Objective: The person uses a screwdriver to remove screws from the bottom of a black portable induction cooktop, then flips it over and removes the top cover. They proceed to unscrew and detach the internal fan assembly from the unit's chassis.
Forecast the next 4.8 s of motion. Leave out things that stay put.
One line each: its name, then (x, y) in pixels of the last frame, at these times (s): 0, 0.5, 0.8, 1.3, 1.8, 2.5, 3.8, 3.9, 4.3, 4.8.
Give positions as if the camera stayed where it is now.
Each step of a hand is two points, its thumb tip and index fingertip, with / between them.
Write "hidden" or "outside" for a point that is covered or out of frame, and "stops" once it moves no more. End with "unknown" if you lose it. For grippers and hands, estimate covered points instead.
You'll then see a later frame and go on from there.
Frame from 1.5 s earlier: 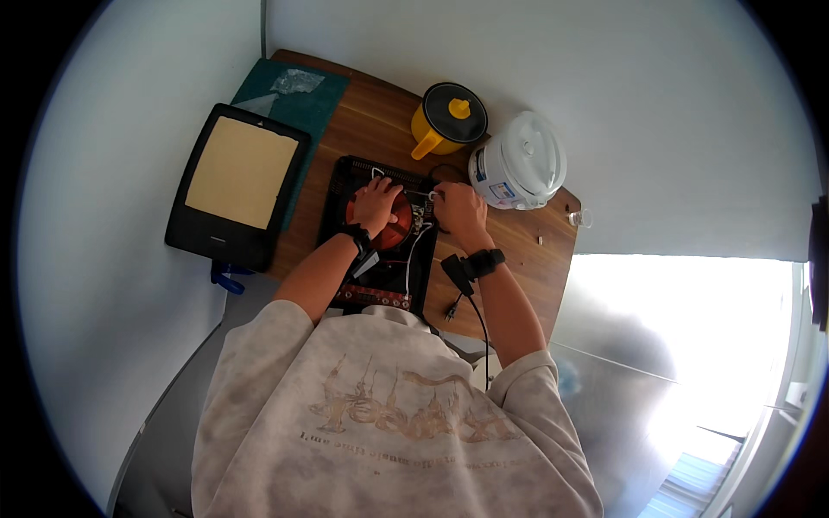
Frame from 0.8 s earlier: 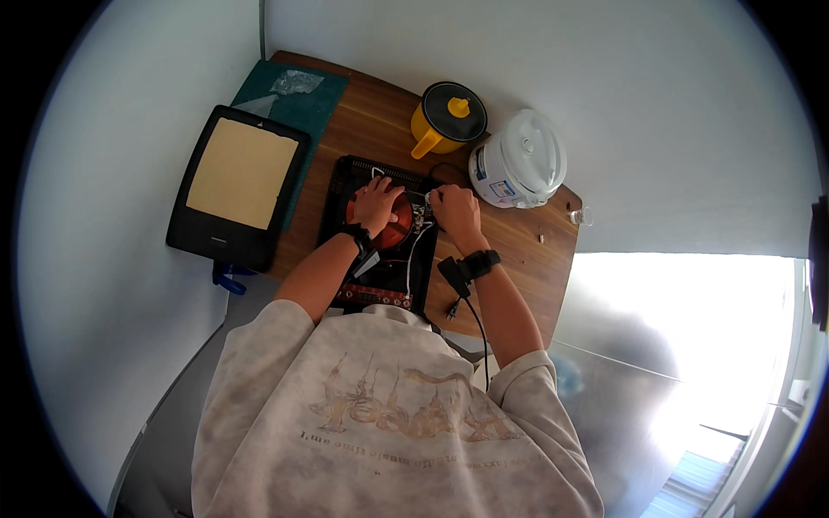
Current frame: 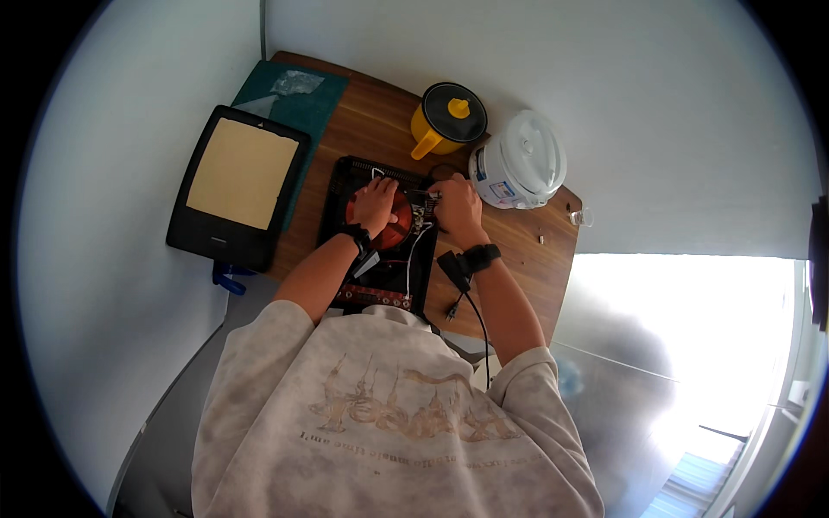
right hand: (439, 200)/(433, 191) (433, 195)/(436, 196) (432, 195)/(435, 196) (432, 197)/(435, 199) (433, 195)/(430, 192) (433, 198)/(435, 197) (431, 197)/(434, 198) (431, 195)/(431, 194) (439, 202)/(430, 190) (443, 209)/(448, 200)

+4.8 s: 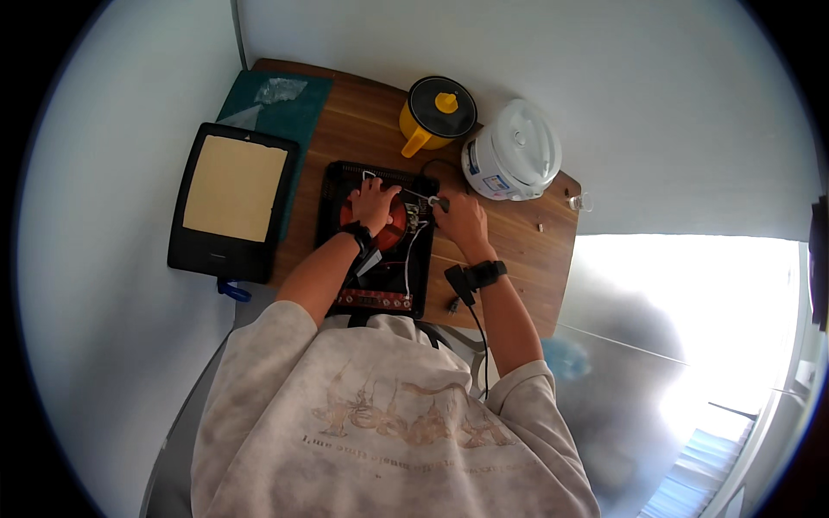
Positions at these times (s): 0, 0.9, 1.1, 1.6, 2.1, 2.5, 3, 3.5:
screwdriver with dark green and white handle: (431, 201) (428, 194) (428, 193) (427, 194) (425, 195) (417, 188) (400, 181) (432, 193)
left hand: (387, 220)/(396, 188) (376, 218)/(384, 186) stops
right hand: (437, 207)/(442, 197) (434, 195)/(437, 196) (432, 194)/(435, 195) (431, 192)/(436, 196) (429, 195)/(433, 197) (426, 185)/(429, 182) (412, 181)/(410, 181) (439, 196)/(440, 190)

